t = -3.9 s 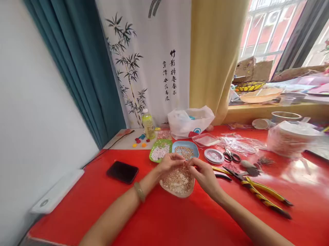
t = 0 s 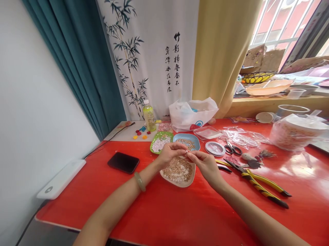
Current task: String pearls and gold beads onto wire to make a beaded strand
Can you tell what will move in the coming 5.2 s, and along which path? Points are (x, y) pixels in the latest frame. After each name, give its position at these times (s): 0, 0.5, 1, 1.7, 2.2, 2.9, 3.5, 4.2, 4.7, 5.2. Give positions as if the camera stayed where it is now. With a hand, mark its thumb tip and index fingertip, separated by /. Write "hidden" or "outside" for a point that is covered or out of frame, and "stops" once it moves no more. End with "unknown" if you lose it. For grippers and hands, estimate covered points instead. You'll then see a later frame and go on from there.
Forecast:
left hand: (185, 152)/(186, 149) (185, 151)/(185, 152) (185, 150)/(184, 150) (182, 151)/(183, 153) (182, 171)/(185, 171) (183, 172)/(184, 171) (183, 149)/(184, 148) stops
right hand: (188, 154)/(186, 159) (189, 152)/(184, 157) (186, 155)/(184, 156) (191, 150)/(189, 152) (196, 148)/(193, 148) (196, 147)/(193, 148) (191, 153)/(191, 159) (193, 157)/(193, 162) (192, 155)/(192, 161) (191, 155)/(191, 161)

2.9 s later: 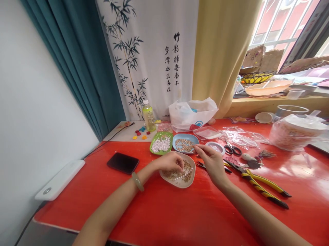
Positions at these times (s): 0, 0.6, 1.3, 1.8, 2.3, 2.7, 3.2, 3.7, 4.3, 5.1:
left hand: (183, 172)/(183, 171) (183, 149)/(183, 148) (184, 150)/(182, 148) (184, 151)/(182, 148) (185, 150)/(181, 148) (187, 151)/(184, 147) (172, 141)/(170, 140) (166, 151)/(167, 149) (170, 149)/(169, 149) (182, 149)/(181, 146)
right hand: (196, 147)/(193, 148) (190, 154)/(190, 160) (193, 157)/(193, 162) (191, 156)/(191, 161) (190, 155)/(190, 161) (187, 154)/(188, 162) (192, 149)/(190, 155) (190, 151)/(186, 153) (189, 153)/(186, 155) (189, 153)/(189, 156)

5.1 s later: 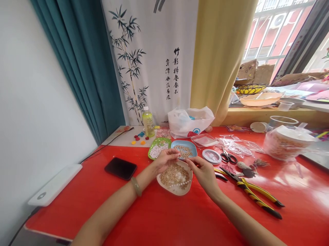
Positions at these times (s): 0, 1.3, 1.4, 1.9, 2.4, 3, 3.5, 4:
left hand: (180, 156)/(178, 153) (177, 156)/(177, 155) (177, 163)/(178, 161) (181, 174)/(183, 173) (184, 172)/(184, 172) (178, 156)/(178, 154) (179, 156)/(177, 154) (180, 159)/(177, 156)

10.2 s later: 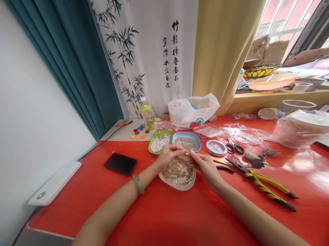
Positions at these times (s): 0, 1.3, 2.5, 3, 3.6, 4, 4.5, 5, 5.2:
left hand: (184, 151)/(185, 152) (171, 148)/(174, 147) (169, 141)/(170, 141) (180, 149)/(180, 146) (181, 151)/(180, 148) (181, 151)/(181, 147) (182, 151)/(182, 147) (172, 140)/(173, 139) (163, 142)/(163, 141)
right hand: (189, 152)/(186, 158) (197, 147)/(195, 145) (188, 155)/(186, 155) (189, 157)/(189, 162) (189, 159)/(190, 165) (189, 159)/(190, 165) (188, 159)/(189, 165) (187, 156)/(186, 161) (186, 155)/(186, 160)

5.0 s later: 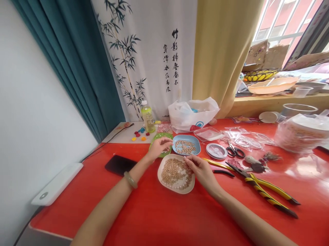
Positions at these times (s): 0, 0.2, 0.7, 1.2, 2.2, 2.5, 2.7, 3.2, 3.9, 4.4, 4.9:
left hand: (172, 143)/(173, 142) (163, 145)/(163, 144) (178, 166)/(181, 164) (182, 169)/(183, 166) (179, 152)/(179, 149) (177, 152)/(177, 151) (177, 152)/(177, 150) (179, 152)/(177, 150) (174, 143)/(177, 146) (157, 146)/(158, 145) (164, 151)/(165, 151)

